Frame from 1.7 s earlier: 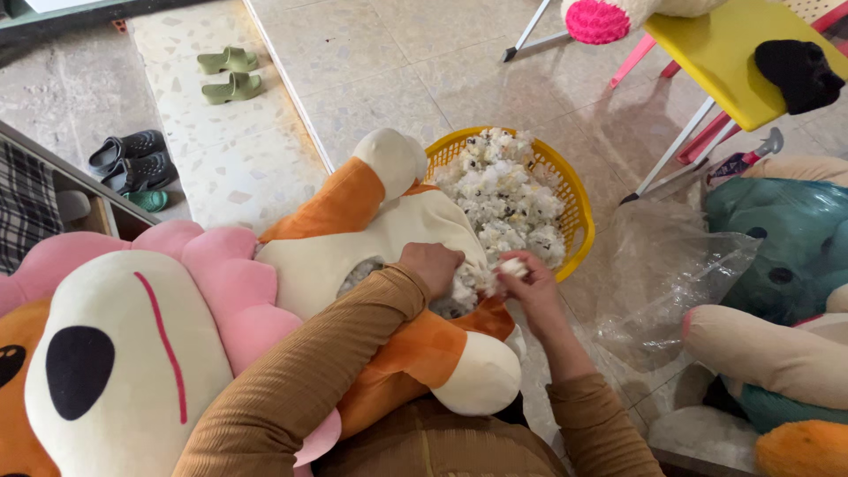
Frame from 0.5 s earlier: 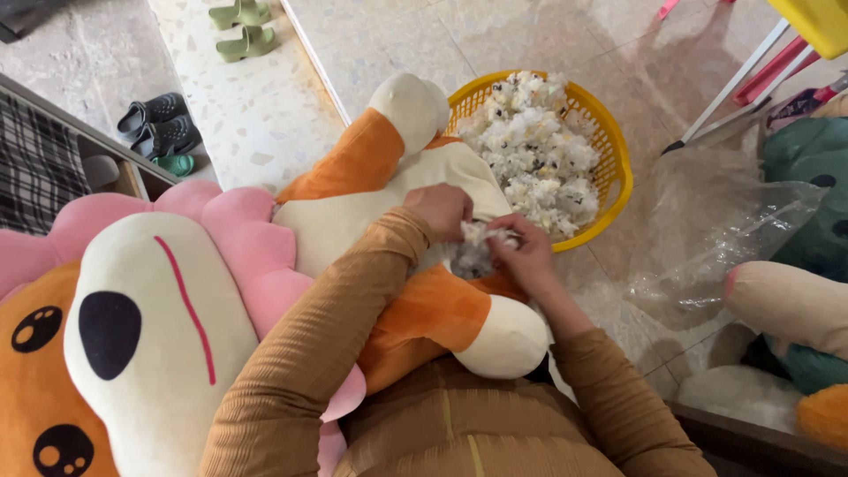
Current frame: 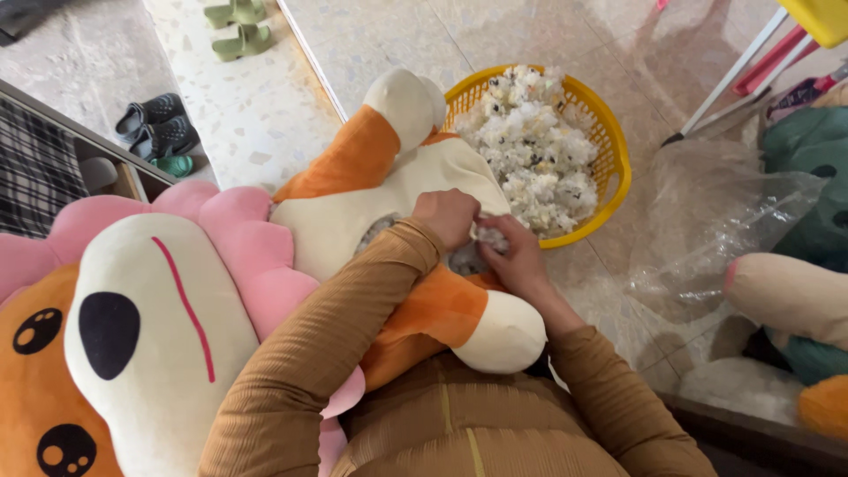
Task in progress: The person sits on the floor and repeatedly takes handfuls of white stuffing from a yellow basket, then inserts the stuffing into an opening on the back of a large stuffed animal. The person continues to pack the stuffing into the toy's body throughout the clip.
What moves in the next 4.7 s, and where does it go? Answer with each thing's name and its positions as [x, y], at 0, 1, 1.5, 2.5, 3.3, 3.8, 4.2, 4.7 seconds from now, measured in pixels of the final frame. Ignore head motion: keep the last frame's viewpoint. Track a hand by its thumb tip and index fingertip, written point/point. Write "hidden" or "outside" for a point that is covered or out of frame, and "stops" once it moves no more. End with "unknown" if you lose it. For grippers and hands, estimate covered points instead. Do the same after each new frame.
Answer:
large orange and white plush lion with pink mane: [292, 265] [299, 262] [297, 267] [304, 252] [301, 250] [289, 259] stops
handful of white stuffing: [490, 237] [553, 178] hidden hidden hidden hidden hidden hidden
handful of white stuffing: hidden hidden [481, 220] [596, 171] hidden hidden hidden hidden
left hand: [468, 236]/[474, 220] [530, 171]/[543, 146] [463, 242]/[454, 229] [554, 148]/[560, 144] [486, 222]/[485, 204] [458, 245]/[456, 243] [479, 252]/[487, 224] [483, 248]/[473, 229]
right hand: [484, 243]/[484, 225] [563, 191]/[563, 168] [484, 221]/[484, 208] [586, 175]/[589, 164] [500, 253]/[499, 230] [507, 234]/[508, 224] [500, 248]/[500, 236] [512, 249]/[512, 239]

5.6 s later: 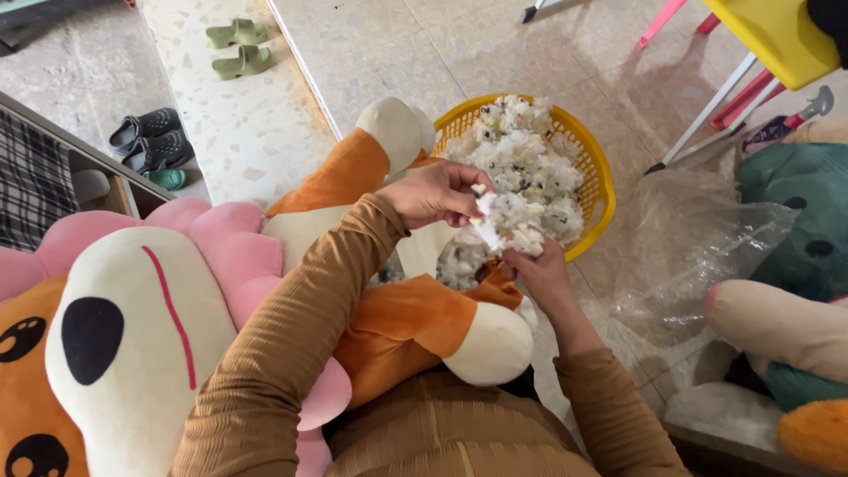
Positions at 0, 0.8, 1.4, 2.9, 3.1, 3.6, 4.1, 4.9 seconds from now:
handful of white stuffing: [504, 228] [556, 184] hidden hidden hidden hidden hidden hidden
handful of white stuffing: hidden hidden [471, 257] [485, 260] [509, 249] [547, 226] [526, 199] [526, 199]
left hand: [479, 211]/[490, 200] [533, 171]/[533, 145] [461, 269]/[447, 247] [453, 262]/[482, 242] [452, 281]/[470, 267] [468, 205]/[485, 195] [494, 190]/[503, 177] [522, 187]/[505, 158]
right hand: [508, 251]/[508, 241] [549, 202]/[573, 172] [481, 275]/[481, 252] [494, 244]/[481, 235] [520, 226]/[501, 217] [563, 209]/[546, 196] [540, 200]/[547, 175] [540, 215]/[560, 176]

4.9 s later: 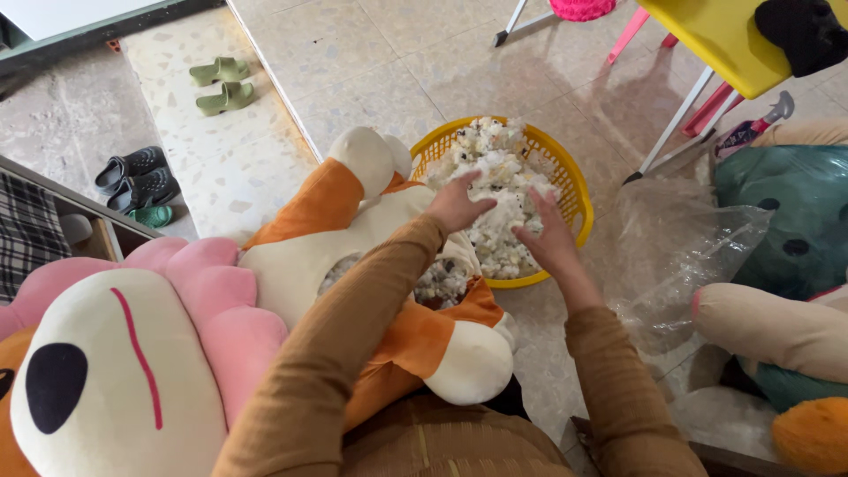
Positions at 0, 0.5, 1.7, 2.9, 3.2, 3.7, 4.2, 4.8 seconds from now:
left hand: [496, 201]/[478, 172] [431, 282]/[428, 276] [425, 265]/[426, 243] [435, 283]/[426, 271] [435, 275]/[431, 269] [427, 276]/[427, 272] [434, 284]/[425, 269] [429, 269]/[430, 253]
right hand: [515, 226]/[531, 187] [432, 299]/[430, 260] [494, 254]/[486, 240] [455, 287]/[441, 255] [453, 271]/[442, 259] [442, 298]/[435, 256] [461, 276]/[462, 256] [445, 290]/[442, 260]

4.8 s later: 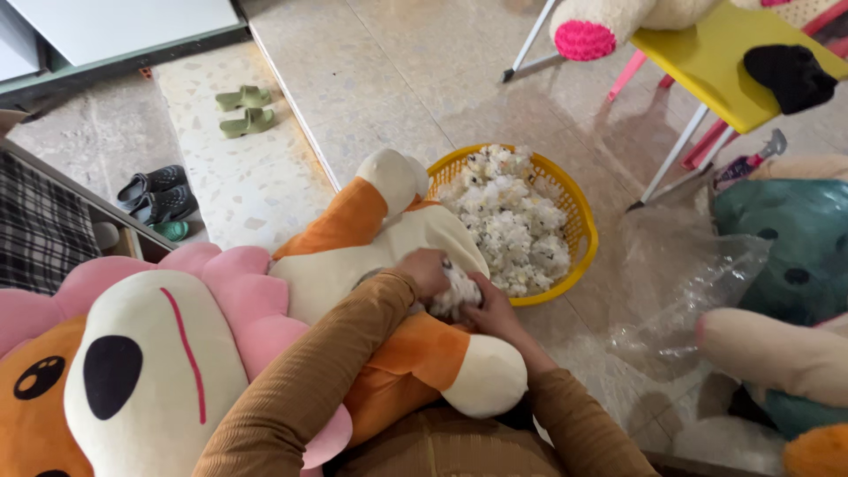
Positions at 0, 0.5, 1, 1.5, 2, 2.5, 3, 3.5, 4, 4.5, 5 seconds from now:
handful of white stuffing: [457, 291] [473, 294] [511, 275] [489, 282] [476, 285] [508, 275] hidden hidden hidden hidden hidden
handful of white stuffing: hidden hidden hidden hidden hidden hidden hidden [478, 266] [530, 261] [548, 258] hidden
left hand: [446, 283]/[447, 268] [438, 289]/[439, 279] [442, 317]/[449, 280] [466, 310]/[471, 289] [467, 285]/[458, 254] [454, 324]/[464, 284] [466, 308]/[467, 288] [470, 267]/[470, 249] [465, 235]/[472, 222] [493, 241]/[492, 225] [479, 265]/[490, 217]
right hand: [461, 304]/[459, 275] [482, 291]/[475, 281] [495, 285]/[487, 276] [493, 280]/[483, 275] [466, 297]/[465, 271] [512, 259]/[511, 247] [524, 241]/[546, 213] [478, 291]/[489, 258] [530, 270]/[529, 246] [542, 264]/[540, 247] [518, 271]/[535, 230]

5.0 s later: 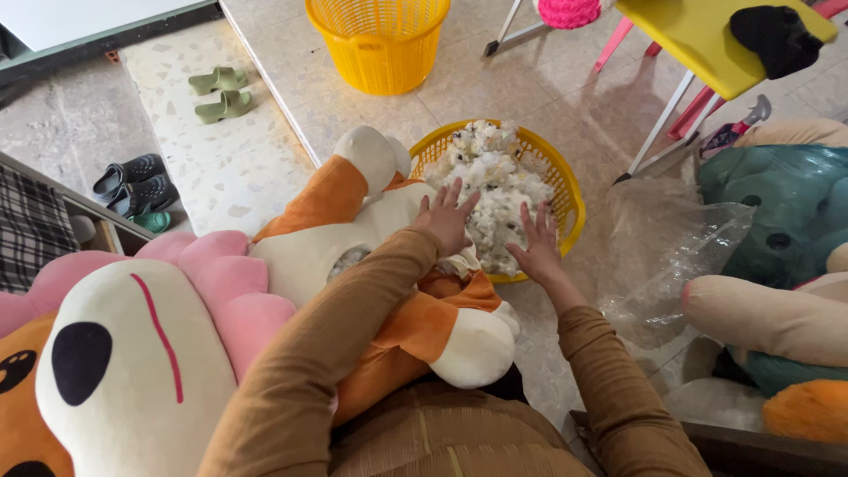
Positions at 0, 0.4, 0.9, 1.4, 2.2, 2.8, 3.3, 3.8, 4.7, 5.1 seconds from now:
handful of white stuffing: hidden hidden hidden hidden [473, 229] [521, 213] [501, 206] [509, 192] hidden hidden
left hand: [467, 243]/[477, 193] [447, 293]/[445, 270] [443, 251]/[439, 233] [429, 261]/[425, 258] [463, 206]/[468, 209] [484, 199]/[476, 196] [489, 207]/[486, 198] [485, 202]/[471, 178] [436, 236]/[434, 231] [451, 238]/[453, 231]
right hand: [508, 248]/[524, 206] [500, 277]/[499, 260] [431, 279]/[429, 250] [441, 266]/[432, 248] [476, 243]/[473, 225] [531, 218]/[538, 200] [505, 214]/[503, 197] [527, 209]/[536, 183] [403, 300]/[411, 290] [410, 316]/[397, 316]

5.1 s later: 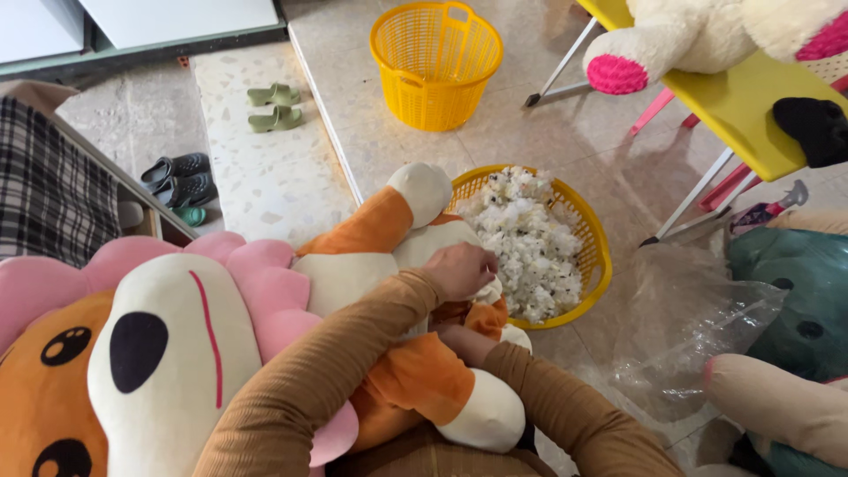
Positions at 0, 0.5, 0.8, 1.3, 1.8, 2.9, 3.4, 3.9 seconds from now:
handful of white stuffing: hidden hidden hidden hidden hidden [493, 304] [496, 295] [509, 290]
left hand: [491, 277]/[492, 271] [494, 288]/[493, 280] [476, 289]/[478, 270] [479, 273]/[485, 272] [490, 300]/[487, 263] [473, 307]/[486, 292] [478, 313]/[478, 291] [481, 300]/[478, 283]
right hand: [434, 348]/[420, 346] [468, 294]/[470, 279] [486, 316]/[487, 288] [472, 317]/[471, 293] [513, 286]/[508, 277] [562, 258]/[549, 245] [491, 301]/[495, 284] [533, 284]/[531, 272]

